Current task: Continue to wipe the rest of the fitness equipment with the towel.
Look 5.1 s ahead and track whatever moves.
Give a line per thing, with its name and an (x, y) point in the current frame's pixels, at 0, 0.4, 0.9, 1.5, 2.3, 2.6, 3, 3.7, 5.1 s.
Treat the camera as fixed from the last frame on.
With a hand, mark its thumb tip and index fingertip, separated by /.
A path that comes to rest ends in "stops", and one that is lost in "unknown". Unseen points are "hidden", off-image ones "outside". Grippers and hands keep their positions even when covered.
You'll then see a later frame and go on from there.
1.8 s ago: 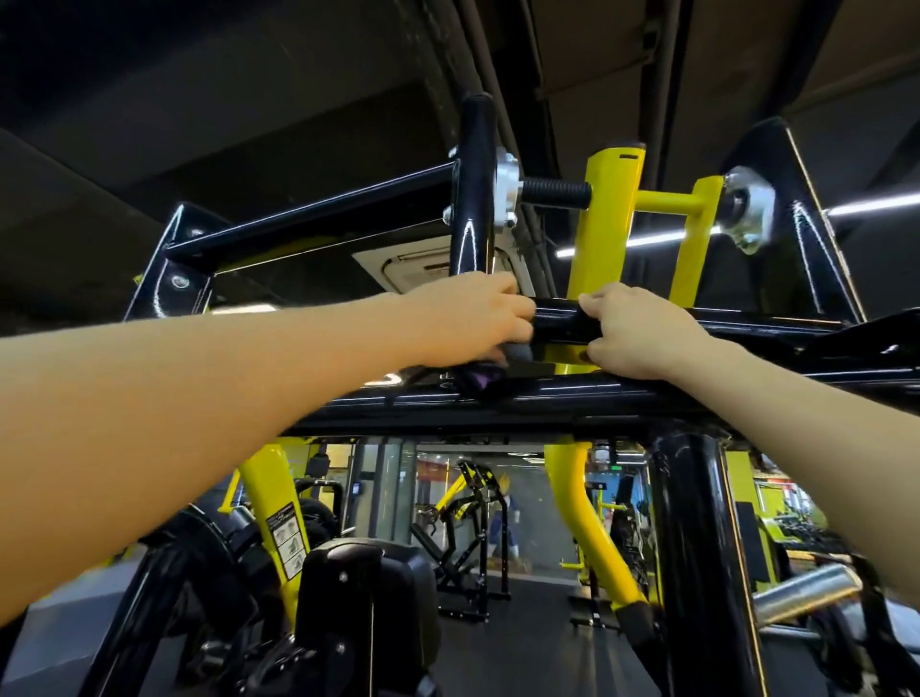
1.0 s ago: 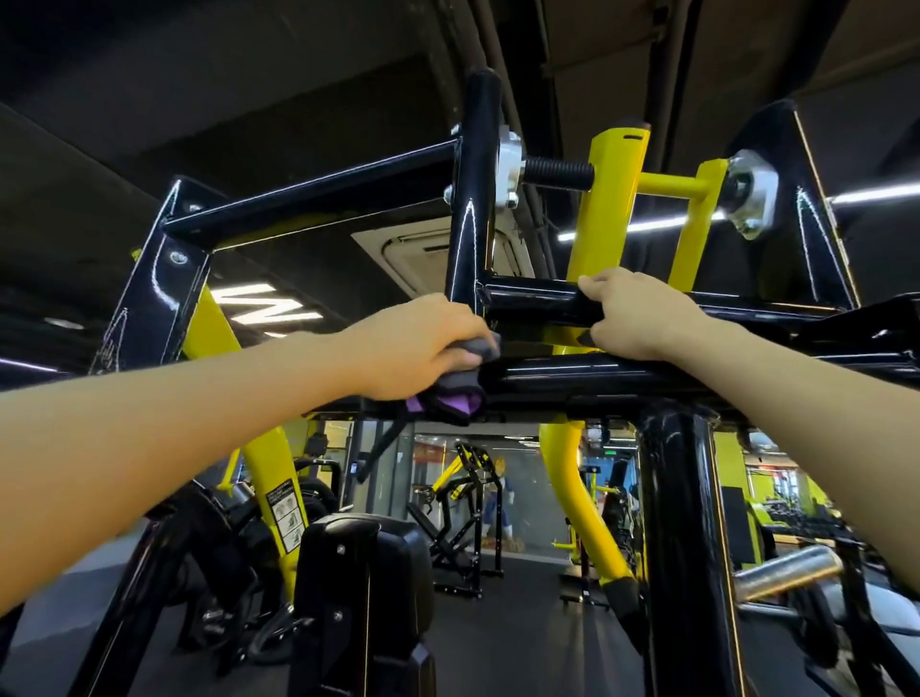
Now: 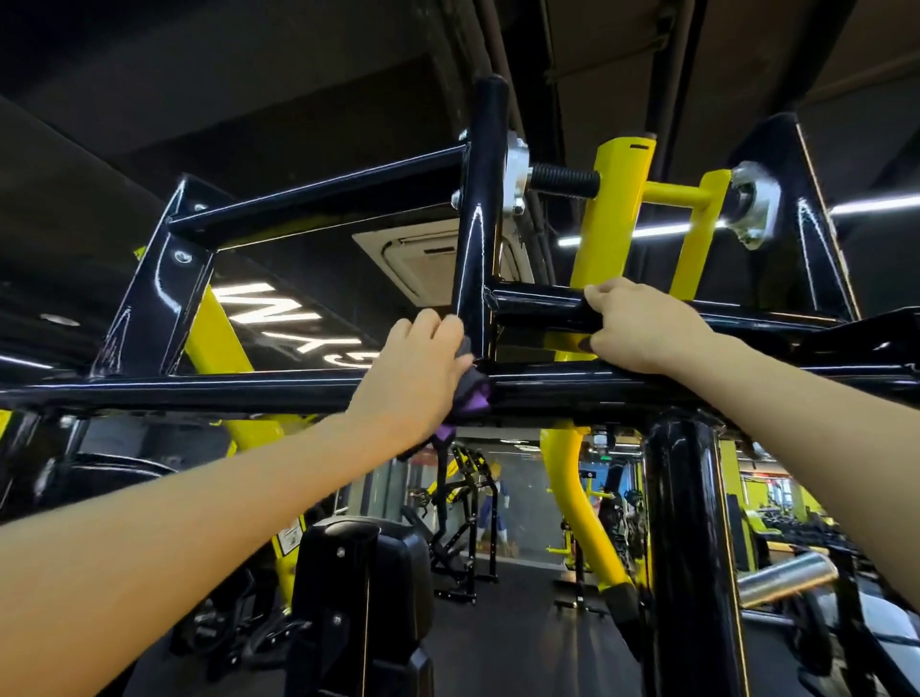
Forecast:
grey and purple towel: (464, 394) (515, 301) (478, 350) (457, 365) (532, 317) (486, 265) (504, 338) (567, 361) (713, 413)
left hand: (465, 344)/(455, 337) (526, 269)/(521, 238) (489, 330)/(489, 294) (462, 321)/(434, 328) (504, 253)/(542, 280) (431, 295)/(433, 275) (444, 333)/(452, 315) (519, 338)/(534, 321) (666, 532)/(629, 491)
right hand: (594, 333)/(586, 293) (591, 332)/(583, 293) (596, 328)/(586, 291) (592, 336)/(591, 325) (524, 302)/(530, 280) (481, 296)/(485, 247) (511, 340)/(513, 325) (594, 347)/(562, 363) (766, 492)/(720, 428)

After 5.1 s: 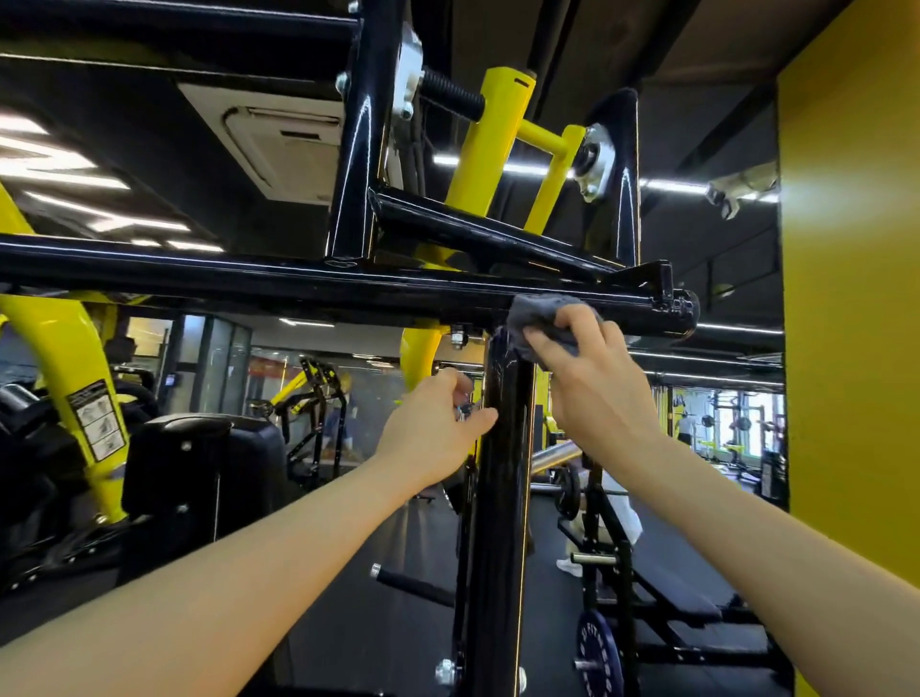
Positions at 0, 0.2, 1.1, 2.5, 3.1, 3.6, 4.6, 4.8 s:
grey and purple towel: (539, 322) (538, 330) (513, 303) (556, 351) (546, 294) (475, 305) (531, 325) (592, 373)
left hand: (495, 404)/(474, 378) (513, 418)/(479, 387) (519, 430)/(488, 389) (514, 432)/(483, 408) (512, 432)/(482, 409) (513, 431)/(484, 407) (511, 426)/(481, 418) (509, 430)/(483, 420)
right hand: (561, 377)/(542, 333) (543, 363)/(532, 330) (511, 296)/(502, 302) (554, 345)/(549, 334) (536, 325)/(544, 284) (528, 347)/(478, 319) (558, 379)/(531, 319) (617, 385)/(600, 337)

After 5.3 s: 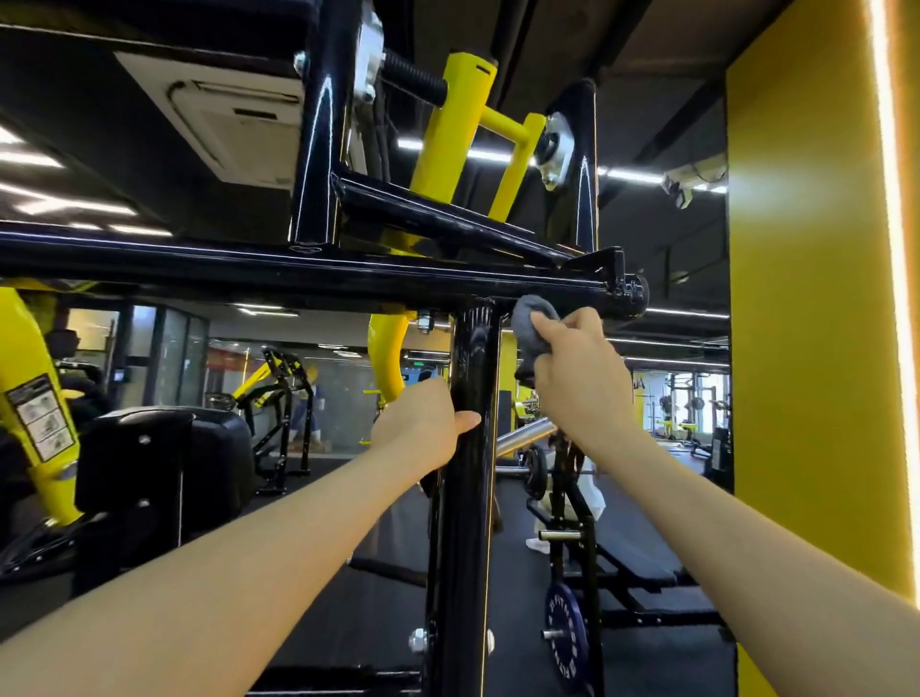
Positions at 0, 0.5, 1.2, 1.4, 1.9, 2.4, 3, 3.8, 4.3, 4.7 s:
grey and purple towel: (532, 328) (493, 328) (468, 321) (492, 323) (304, 278) (398, 360) (406, 462) (365, 664) (374, 681) (391, 687)
left hand: (475, 406)/(449, 409) (476, 405)/(449, 399) (476, 408)/(453, 400) (462, 408)/(440, 387) (282, 352)/(283, 307) (301, 348)/(311, 311) (346, 529)/(355, 494) (315, 696)/(328, 657) stops
right hand: (548, 343)/(538, 302) (505, 354)/(497, 320) (494, 326)/(472, 289) (510, 346)/(503, 305) (341, 310)/(323, 287) (422, 394)/(400, 358) (431, 492)/(414, 458) outside/(399, 646) (395, 675)/(408, 621) (412, 676)/(419, 643)

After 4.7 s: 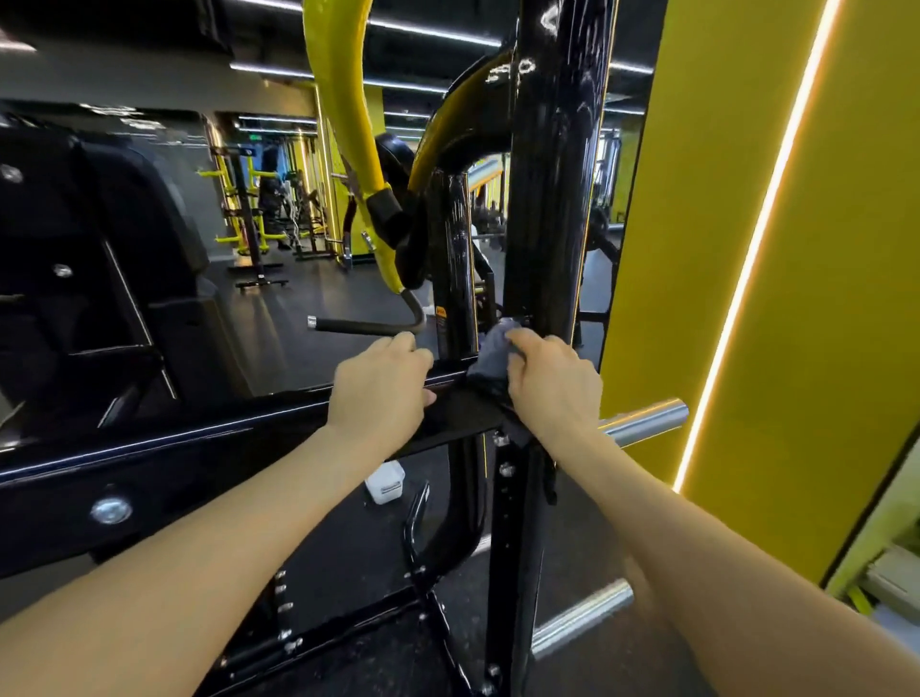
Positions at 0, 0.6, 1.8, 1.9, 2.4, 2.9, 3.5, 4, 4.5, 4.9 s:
grey and purple towel: (494, 361) (501, 340) (500, 425) (499, 374) (511, 388) (509, 396) (515, 517) (480, 625) outside outside
left hand: (437, 382)/(428, 356) (430, 379)/(423, 360) (435, 381)/(426, 360) (436, 382)/(426, 361) (441, 380)/(430, 358) (394, 437)/(394, 414) (442, 434)/(467, 407) (401, 616)/(421, 584) outside outside
right hand: (519, 346)/(508, 327) (524, 334)/(527, 311) (521, 428)/(522, 410) (501, 378)/(517, 364) (508, 407)/(528, 380) (516, 412)/(527, 380) (531, 503)/(530, 481) (495, 610)/(496, 593) outside outside/(466, 692)

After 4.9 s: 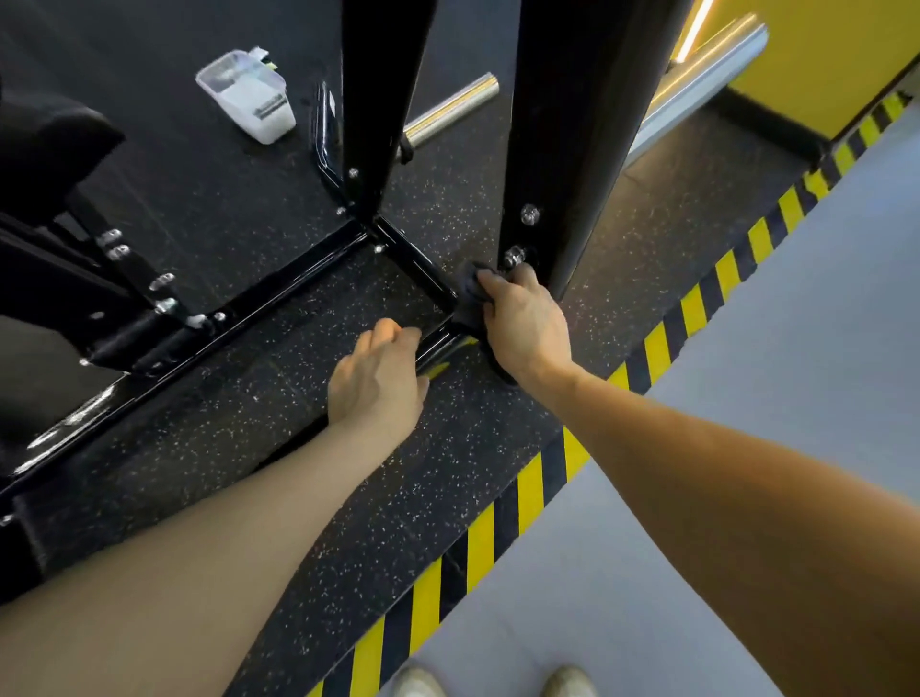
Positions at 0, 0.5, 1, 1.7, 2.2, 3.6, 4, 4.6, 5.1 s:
grey and purple towel: (474, 300) (529, 326) (515, 333) (512, 324) (497, 382) hidden hidden hidden hidden
left hand: (428, 364)/(414, 316) (406, 360)/(413, 327) (406, 356)/(413, 327) (401, 351)/(415, 331) (393, 356)/(409, 335) unknown
right hand: (498, 297)/(482, 274) (548, 324)/(553, 313) (531, 323)/(520, 324) (532, 311)/(523, 312) (510, 341)/(515, 338) unknown

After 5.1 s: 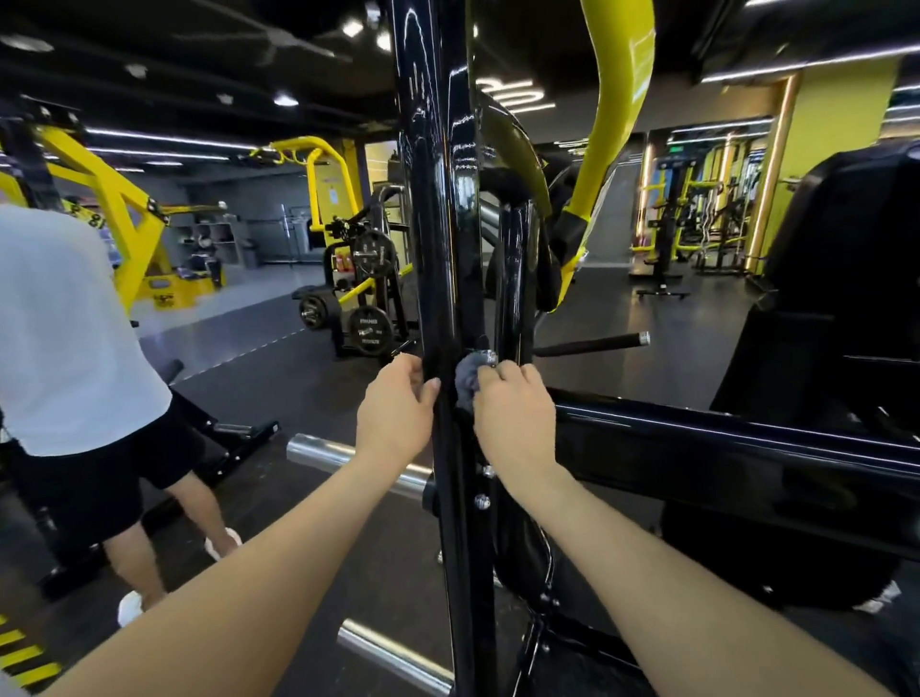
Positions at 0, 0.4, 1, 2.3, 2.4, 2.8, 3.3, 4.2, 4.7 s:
grey and purple towel: (470, 379) (466, 394) (459, 419) (456, 451) (458, 440) (451, 450) (467, 479) (486, 372) (481, 392)
left hand: (435, 374)/(425, 362) (439, 380)/(429, 371) (427, 384)/(425, 369) (424, 387)/(425, 356) (425, 390)/(428, 357) (426, 404)/(435, 381) (446, 446)/(467, 451) (441, 404)/(434, 391) (438, 402)/(436, 389)
right hand: (484, 427)/(483, 406) (470, 414)/(472, 396) (479, 375)/(481, 370) (472, 409)/(474, 416) (472, 395)/(472, 402) (470, 415)/(471, 415) (456, 458)/(459, 447) (488, 370)/(502, 365) (481, 399)/(493, 389)

